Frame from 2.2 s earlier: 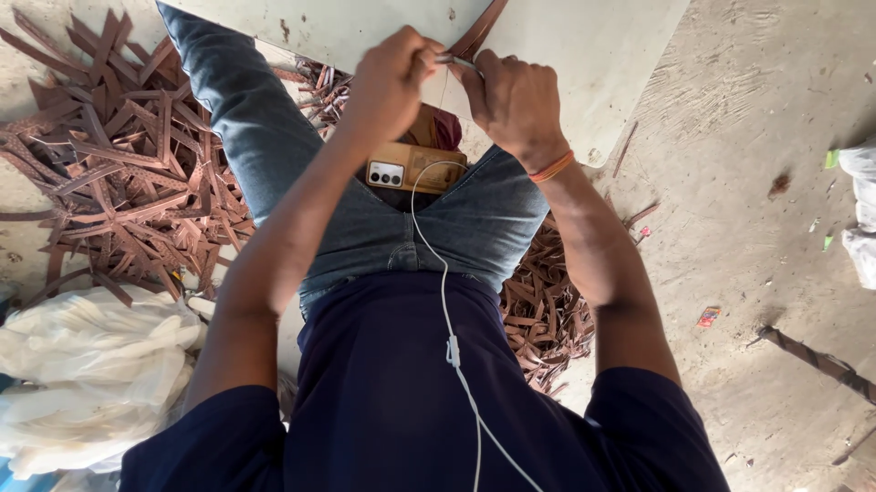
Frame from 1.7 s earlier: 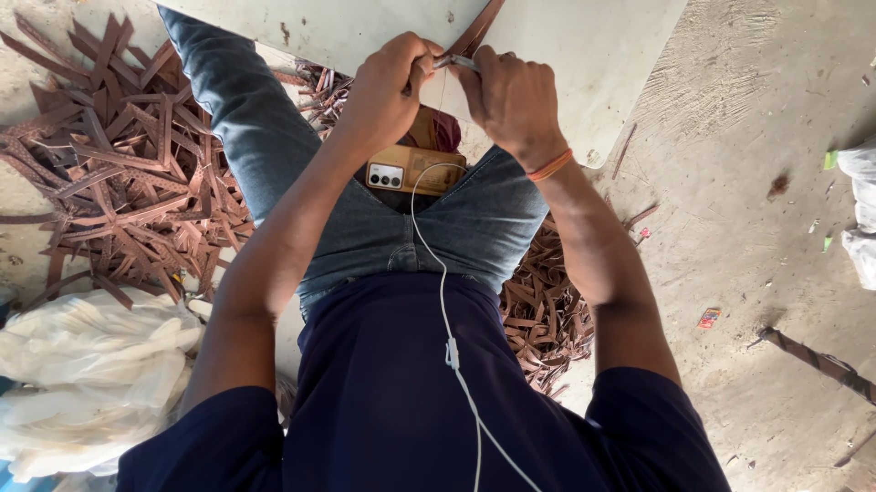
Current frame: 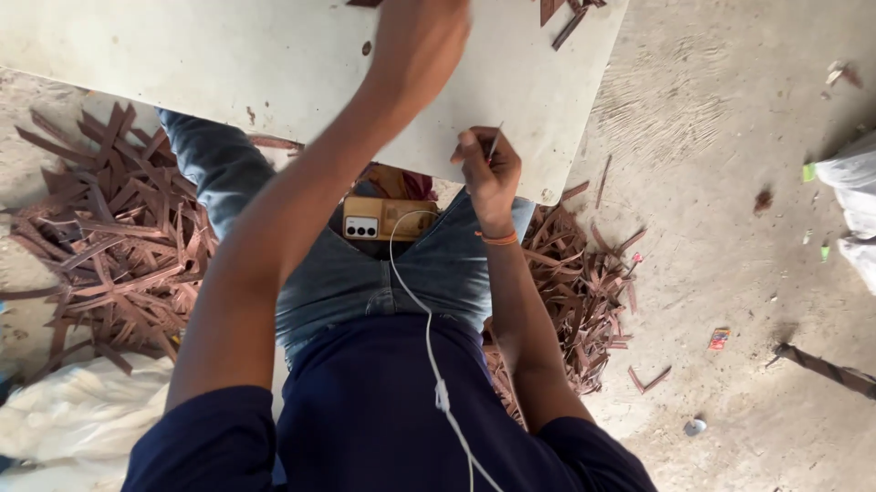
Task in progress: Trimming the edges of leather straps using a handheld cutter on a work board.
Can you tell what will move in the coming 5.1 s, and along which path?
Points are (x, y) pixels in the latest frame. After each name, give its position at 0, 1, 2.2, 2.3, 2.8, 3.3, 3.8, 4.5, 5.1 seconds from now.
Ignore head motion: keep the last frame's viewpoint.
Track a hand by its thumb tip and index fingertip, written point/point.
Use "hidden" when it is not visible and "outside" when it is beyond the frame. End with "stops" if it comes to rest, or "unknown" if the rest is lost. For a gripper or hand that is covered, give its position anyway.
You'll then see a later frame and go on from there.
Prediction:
red-handled metal snips: (493, 148) (448, 244) (458, 134) (468, 133) (452, 144) (442, 136) (440, 131) (439, 128) (433, 125)
brown V-shaped leather strap: hidden (433, 115) (424, 90) (427, 92) (427, 100) stops
right hand: (469, 134)/(462, 139) (453, 198)/(432, 189) (426, 136)/(432, 138) (437, 133)/(445, 132) (441, 136)/(462, 147) (440, 131)/(457, 150) (439, 133)/(458, 145) (436, 131)/(460, 141) (432, 128)/(460, 138)

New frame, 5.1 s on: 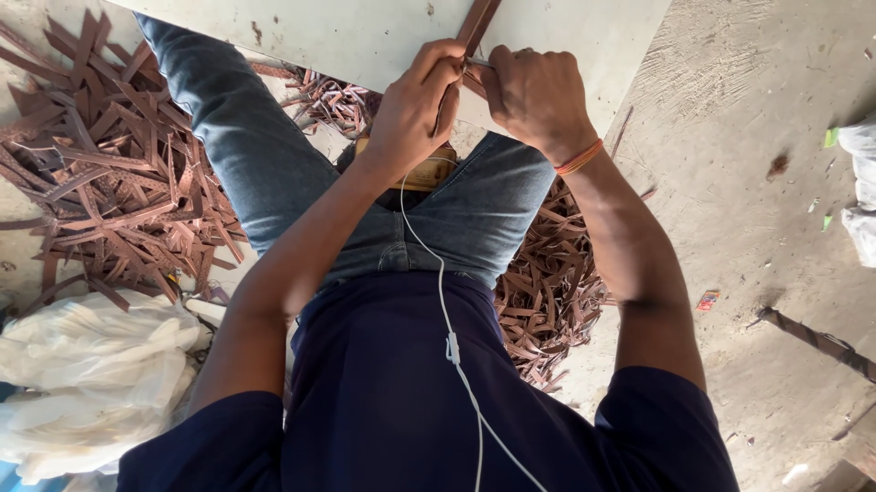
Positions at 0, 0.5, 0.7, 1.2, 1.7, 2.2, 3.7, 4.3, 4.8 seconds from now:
red-handled metal snips: (479, 63) (482, 72) (478, 71) (485, 73) (478, 70) (477, 74) (465, 62) (460, 67) (478, 99)
brown V-shaped leather strap: (472, 33) (474, 34) (473, 37) (472, 36) (472, 38) (469, 37) (470, 41) (469, 42) (458, 56)
left hand: (458, 83)/(453, 78) (455, 69)/(453, 60) (449, 57)/(446, 64) (452, 66)/(445, 63) (450, 76)/(445, 68) (435, 62)/(434, 59) (422, 62)/(426, 67) (419, 65)/(424, 66) (336, 83)/(359, 78)
right hand: (478, 66)/(506, 81) (485, 74)/(509, 83) (480, 74)/(507, 88) (476, 73)/(505, 89) (478, 72)/(504, 80) (477, 77)/(500, 87) (464, 69)/(491, 83) (457, 69)/(484, 83) (459, 96)/(486, 85)

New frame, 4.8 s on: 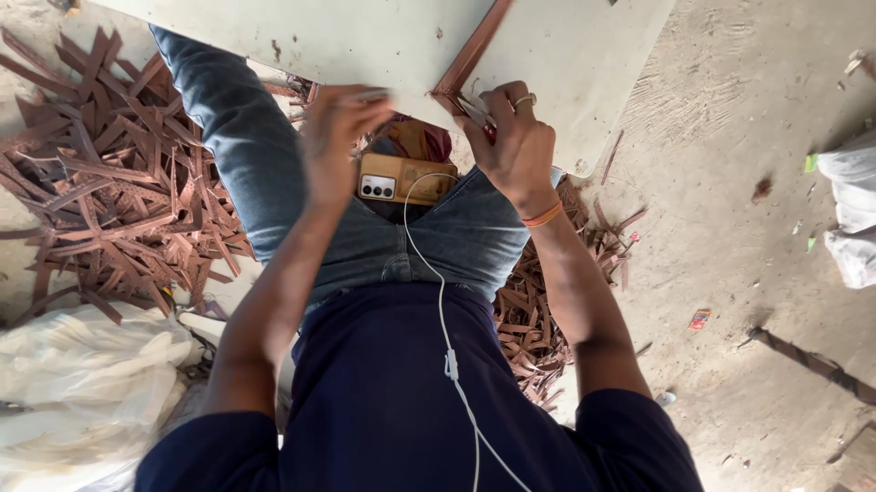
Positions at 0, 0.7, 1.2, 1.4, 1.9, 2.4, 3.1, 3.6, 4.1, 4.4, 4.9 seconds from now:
red-handled metal snips: (476, 115) (502, 115) (520, 115) (515, 109) (553, 126) (590, 141) (564, 136) (546, 132) (561, 82) (518, 94) (513, 108)
brown V-shaped leather strap: (457, 74) (64, 256) hidden hidden hidden hidden hidden hidden hidden hidden hidden
brown V-shaped leather strap: hidden hidden hidden outside (463, 86) (485, 56) (489, 115) (470, 75) (474, 77) (485, 43) (478, 50)
thin brown leather strip: hidden hidden hidden outside (432, 92) (477, 92) (539, 93) (504, 79) (501, 75) (485, 62) (455, 39)
left hand: (340, 99)/(362, 95) (380, 161)/(380, 155) unknown
right hand: (458, 112)/(484, 102) (427, 123)/(422, 107) (492, 101)/(489, 102) (490, 95)/(486, 95) (459, 138)/(454, 124) (572, 122)/(555, 116) (457, 188)/(452, 180) (526, 115)/(529, 103) (533, 67)/(545, 73) (482, 85)/(485, 77) (489, 95)/(503, 96)

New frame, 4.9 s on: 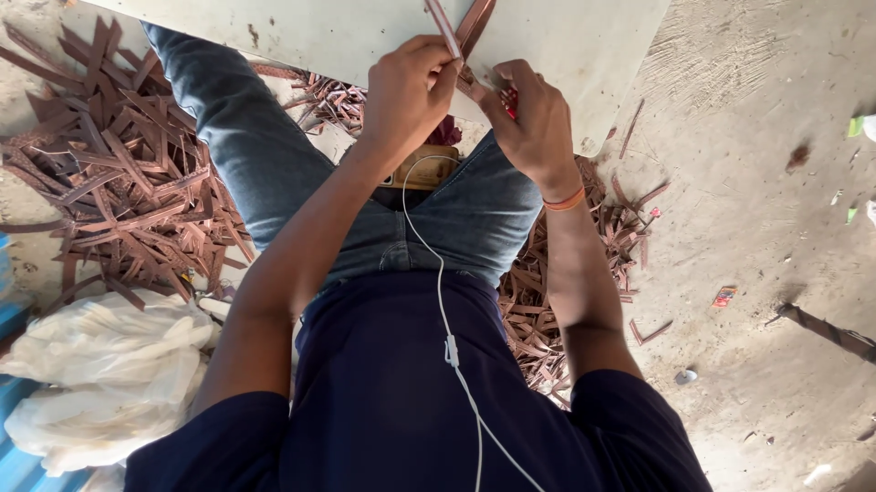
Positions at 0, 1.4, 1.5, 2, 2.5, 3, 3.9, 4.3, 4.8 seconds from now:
red-handled metal snips: (506, 98) (484, 76) (483, 79) (483, 81) (473, 70) (528, 89) (470, 70) (464, 58) (461, 60)
brown V-shaped leather strap: (468, 38) (470, 39) (473, 39) (470, 42) (469, 40) (470, 60) (455, 29) stops
thin brown leather strip: (443, 27) (442, 64) (444, 76) (431, 74) (443, 99) (472, 22) (438, 21) (424, 21) (407, 22)
left hand: (459, 65)/(459, 57) (458, 77)/(452, 66) (459, 80)/(453, 70) (450, 79)/(453, 66) (454, 95)/(443, 90) (467, 69)/(458, 48) (436, 40)/(427, 40) (444, 39)/(431, 43) (425, 35)/(426, 40)
right hand: (480, 86)/(496, 86) (481, 74)/(501, 73) (479, 75)/(499, 74) (480, 75)/(497, 83) (474, 70)/(491, 77) (500, 95)/(517, 78) (462, 71)/(496, 91) (455, 60)/(491, 87) (455, 61)/(488, 84)

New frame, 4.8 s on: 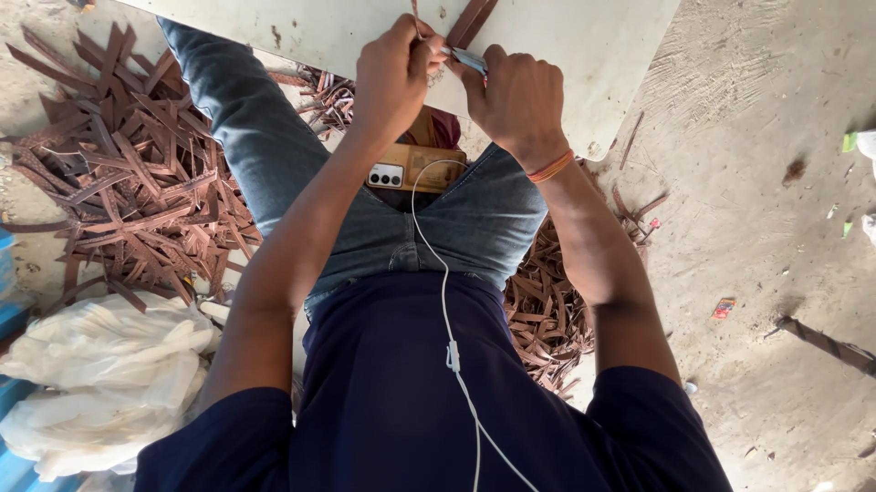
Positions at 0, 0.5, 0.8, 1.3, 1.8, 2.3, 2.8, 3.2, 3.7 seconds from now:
red-handled metal snips: (469, 60) (469, 58) (469, 66) (465, 60) (467, 53) (458, 54) (451, 55) (455, 68) (454, 116)
brown V-shaped leather strap: (464, 29) (464, 29) (467, 35) (463, 28) (465, 28) (465, 28) (458, 26) (452, 37) (454, 75)
thin brown leather strip: (416, 22) (419, 25) (435, 24) (410, 17) (398, 18) (402, 13) (410, 20) (362, 46) (336, 59)
left hand: (433, 35)/(434, 40) (433, 47)/(434, 50) (438, 42)/(427, 43) (421, 31)/(424, 40) (419, 34)/(423, 43) (415, 36)/(419, 45) (413, 47)/(414, 52) (392, 61)/(403, 58) (361, 74)/(374, 73)
right hand: (463, 61)/(496, 84) (463, 59)/(489, 82) (461, 68)/(495, 86) (454, 63)/(491, 86) (459, 57)/(491, 84) (448, 63)/(482, 82) (441, 61)/(476, 76) (447, 62)/(474, 81) (443, 114)/(463, 104)

